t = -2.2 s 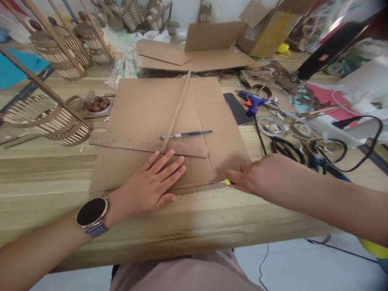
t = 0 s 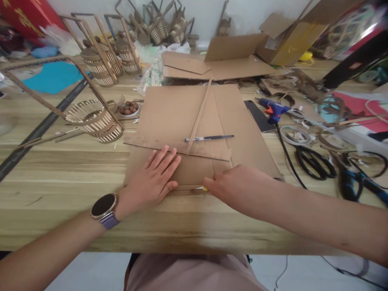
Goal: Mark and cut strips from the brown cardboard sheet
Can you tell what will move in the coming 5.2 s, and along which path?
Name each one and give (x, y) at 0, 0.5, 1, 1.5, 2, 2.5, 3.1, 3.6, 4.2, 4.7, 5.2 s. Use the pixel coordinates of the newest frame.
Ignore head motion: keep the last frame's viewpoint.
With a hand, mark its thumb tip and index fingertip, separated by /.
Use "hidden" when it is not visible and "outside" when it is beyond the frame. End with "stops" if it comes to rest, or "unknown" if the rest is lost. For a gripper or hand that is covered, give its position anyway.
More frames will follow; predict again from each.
yellow and black utility knife: (206, 189) (247, 189) (285, 184) (208, 186) (188, 189) (200, 186) (213, 184) (187, 187) (240, 175) (177, 187) (217, 183)
large brown cardboard sheet: (195, 133) (197, 133) (195, 134) (199, 134) (198, 134) (197, 134) (204, 133) stops
left hand: (176, 182)/(180, 159) (175, 182)/(181, 159) (172, 176)/(179, 155) (170, 163)/(176, 150) (169, 163)/(177, 153) (168, 166)/(175, 154) (160, 170)/(162, 153) (166, 168)/(168, 154) (166, 166)/(173, 157) stops
right hand: (225, 189)/(216, 190) (272, 184)/(252, 189) (283, 183)/(281, 184) (213, 190)/(216, 187) (208, 191)/(200, 191) unknown

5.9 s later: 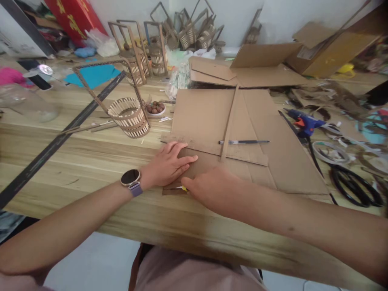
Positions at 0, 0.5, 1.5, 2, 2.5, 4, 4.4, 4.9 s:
yellow and black utility knife: (185, 188) (181, 188) (173, 188) (174, 188) (242, 176) (281, 157) stops
left hand: (187, 165)/(196, 158) (187, 165)/(195, 158) (187, 165)/(195, 158) (186, 165)/(195, 159) (187, 164)/(195, 158) (179, 200)/(167, 197) (186, 202)/(174, 210) (173, 194)/(165, 199)

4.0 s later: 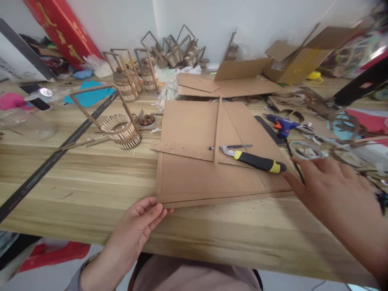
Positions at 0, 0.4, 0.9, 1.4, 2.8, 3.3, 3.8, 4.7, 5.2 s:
yellow and black utility knife: (253, 161) (253, 161) (253, 161) (253, 161) (253, 161) (253, 161) (253, 161) (255, 162) (292, 198)
large brown cardboard sheet: (215, 147) (216, 148) (212, 146) (210, 144) (211, 138) (209, 138) (206, 145) stops
left hand: (167, 204)/(157, 203) (171, 205)/(163, 215) (158, 198)/(154, 205) (156, 191)/(150, 200) (136, 181)/(131, 178) (144, 181)/(139, 165) (131, 191)/(138, 183) (136, 191)/(150, 191) (142, 191)/(147, 192)
right hand: (285, 168)/(292, 160) (140, 199)/(149, 196) (132, 188)/(145, 189) (148, 178)/(155, 176) (299, 187)/(312, 174) (293, 189)/(287, 171) (298, 198)/(274, 186) (259, 174)/(248, 164) (283, 203)/(269, 208)

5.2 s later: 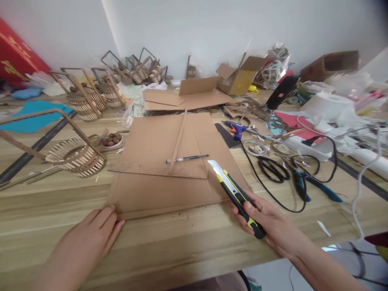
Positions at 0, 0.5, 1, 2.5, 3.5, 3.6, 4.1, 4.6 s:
yellow and black utility knife: (236, 196) (242, 199) (299, 208) (279, 210) (272, 199) (272, 200) (272, 208) (273, 207)
right hand: (239, 200)/(232, 206) (246, 200)/(242, 210) (291, 208)/(282, 197) (275, 218)/(263, 201) (272, 204)/(256, 191) (273, 207)/(259, 193) (271, 214)/(260, 199) (273, 214)/(263, 199)

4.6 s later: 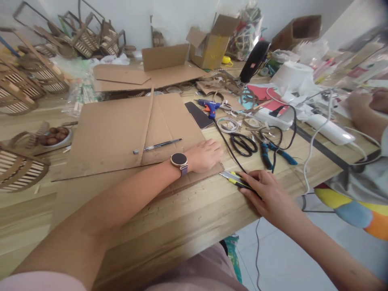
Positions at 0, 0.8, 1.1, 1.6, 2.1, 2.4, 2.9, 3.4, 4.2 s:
yellow and black utility knife: (239, 182) (250, 182) (236, 191) (215, 197) (216, 197) (209, 204) (216, 189) (211, 195) (209, 195)
large brown cardboard sheet: (142, 147) (142, 147) (143, 148) (147, 147) (143, 147) (143, 146) (150, 141) (150, 142) (147, 143)
left hand: (220, 158)/(216, 159) (221, 156)/(217, 158) (221, 156)/(217, 157) (226, 152)/(223, 150) (155, 204)/(172, 182) (154, 203)/(169, 181) (172, 190)/(180, 171) (172, 189)/(180, 170) (140, 192)/(156, 173)
right hand: (242, 186)/(234, 173) (249, 188)/(245, 177) (235, 192)/(230, 180) (213, 201)/(208, 185) (215, 200)/(207, 183) (209, 206)/(201, 188) (213, 193)/(210, 177) (209, 197)/(206, 179) (206, 198)/(201, 181)

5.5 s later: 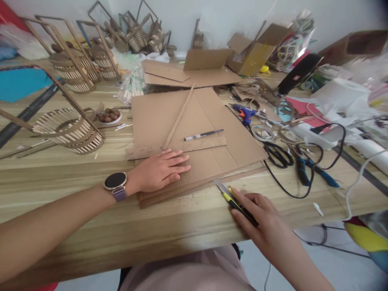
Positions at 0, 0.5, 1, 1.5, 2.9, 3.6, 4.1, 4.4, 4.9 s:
yellow and black utility knife: (237, 205) (231, 210) (211, 216) (200, 214) (177, 223) (179, 213) (180, 213) (189, 220) (222, 145)
left hand: (181, 177)/(190, 168) (181, 176)/(189, 168) (173, 164)/(185, 165) (179, 160)/(185, 166) (185, 163)/(189, 163) (185, 166)/(189, 164) (185, 166)/(189, 165) (184, 167)/(189, 166) (184, 196)/(185, 181)
right hand: (236, 209)/(228, 190) (234, 215)/(223, 195) (210, 223)/(202, 200) (199, 221)/(190, 200) (183, 226)/(171, 208) (184, 217)/(168, 204) (186, 215)/(169, 207) (197, 218)/(178, 210) (223, 150)/(214, 139)

